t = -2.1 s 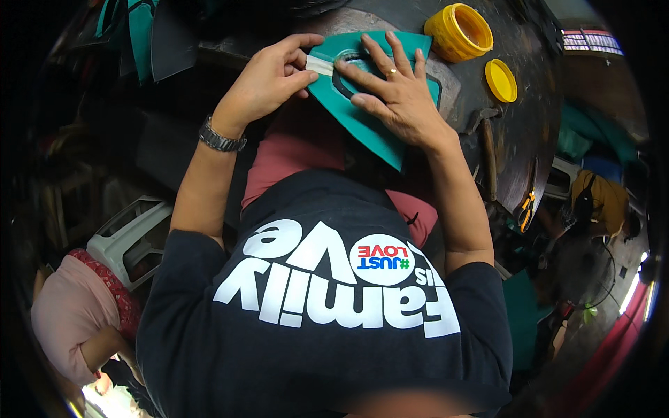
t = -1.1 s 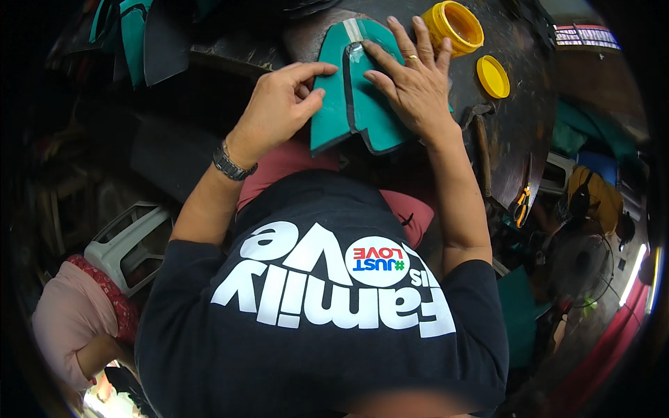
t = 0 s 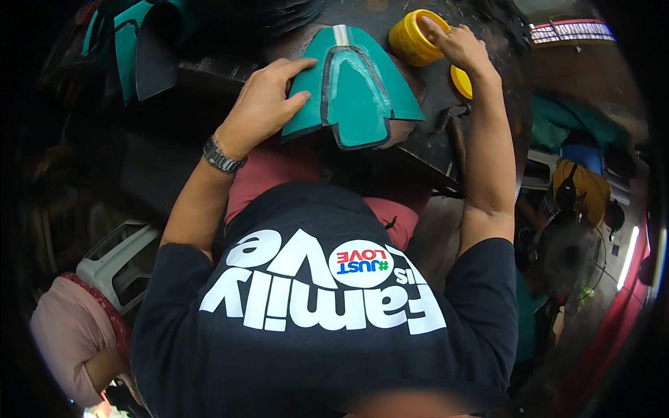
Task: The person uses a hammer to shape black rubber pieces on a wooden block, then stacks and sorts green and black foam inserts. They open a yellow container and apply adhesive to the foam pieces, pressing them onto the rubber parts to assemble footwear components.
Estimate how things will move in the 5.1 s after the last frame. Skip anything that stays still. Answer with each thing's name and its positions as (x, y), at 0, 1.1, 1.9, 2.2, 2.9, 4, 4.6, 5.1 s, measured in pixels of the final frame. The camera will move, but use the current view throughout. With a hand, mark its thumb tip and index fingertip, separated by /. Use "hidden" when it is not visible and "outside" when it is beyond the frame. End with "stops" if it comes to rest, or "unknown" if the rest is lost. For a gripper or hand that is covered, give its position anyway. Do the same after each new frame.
teal shoe upper with black trim: (353, 89) (353, 83) (390, 90) (450, 124) (523, 100) stops
yellow adhesive jar: (418, 38) (418, 38) (418, 38) (418, 38) (418, 38) (418, 38) (462, 66) (479, 79)
left hand: (302, 93)/(312, 61) (309, 78)/(321, 51) (311, 91)/(347, 64) (366, 101)/(407, 65) (351, 87)/(354, 75) unknown
right hand: (433, 20)/(441, 32) (345, 132)/(328, 109) (436, 76)/(499, 30) (505, 123)/(549, 83) (527, 113)/(542, 136) (431, 50)/(453, 70) (444, 58)/(497, 42) (375, 74)/(379, 58)

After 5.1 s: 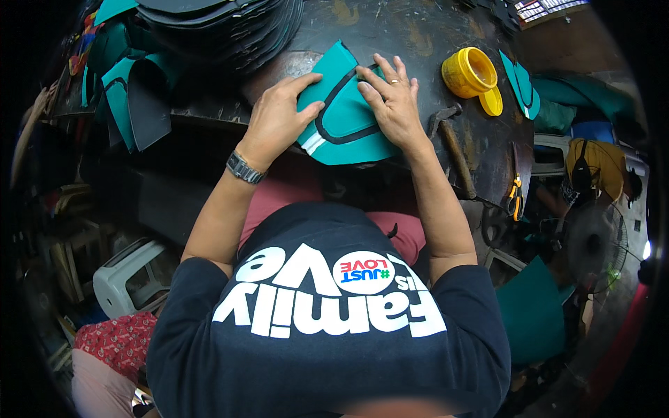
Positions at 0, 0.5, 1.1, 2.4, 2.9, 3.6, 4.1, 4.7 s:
teal shoe upper with black trim: (347, 110) (345, 110) (347, 112) (357, 119) (356, 124) (346, 121) (348, 118) (351, 105)
left hand: (320, 103)/(318, 75) (308, 102)/(314, 79) (310, 99)/(321, 77) (320, 71)/(326, 49) (338, 162)/(341, 176) (299, 119)/(290, 125) (309, 103)/(296, 103) (322, 82)/(310, 79)
right hand: (357, 88)/(360, 71) (346, 102)/(349, 74) (340, 134)/(331, 102) (331, 141)/(328, 103) (342, 117)/(338, 94) (336, 109)/(332, 76) (347, 116)/(334, 97) (360, 110)/(345, 89)

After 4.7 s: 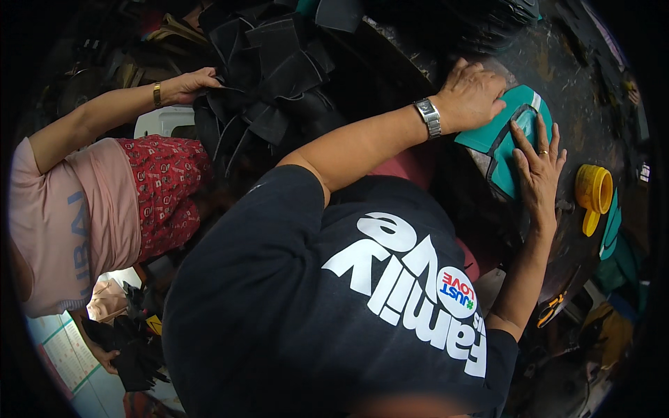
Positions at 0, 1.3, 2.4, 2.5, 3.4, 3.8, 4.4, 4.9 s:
teal shoe upper with black trim: (510, 141) (515, 150) (512, 149) (511, 148) (511, 149) (508, 146) (545, 175) (624, 234)
left hand: (502, 106)/(494, 95) (497, 108)/(484, 99) (495, 111)/(485, 103) (494, 111)/(484, 103) (495, 108)/(484, 101) (495, 107)/(484, 100) (525, 126)/(525, 114) (511, 99)/(519, 86)
right hand: (513, 150)/(513, 126) (477, 187)/(483, 158) (516, 158)/(514, 134) (504, 151)/(507, 125) (544, 141)/(532, 117) (505, 146)/(503, 124) (555, 160)/(596, 120) (625, 269)/(640, 287)

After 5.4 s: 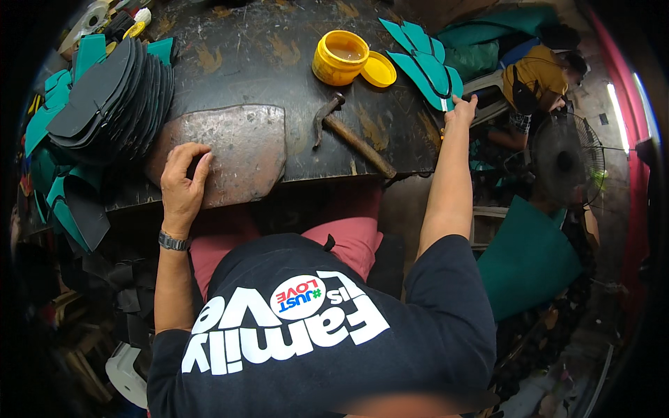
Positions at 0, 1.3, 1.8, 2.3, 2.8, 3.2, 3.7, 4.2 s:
teal shoe upper with black trim: (431, 77) (413, 44) stops
teal shoe upper with black trim: hidden (44, 124) (44, 124) (85, 111) (251, 164) (252, 167) (251, 167) (258, 174)
left hand: (206, 156)/(204, 148) (197, 156)/(195, 149) (136, 84)/(107, 89) unknown
right hand: (454, 96)/(475, 96) (367, 41)/(367, 41) (354, 29)/(378, 40) (354, 74)/(347, 63) (259, 119)/(256, 105) (258, 151)/(272, 114) (241, 181)/(245, 140) (243, 202)/(223, 172)

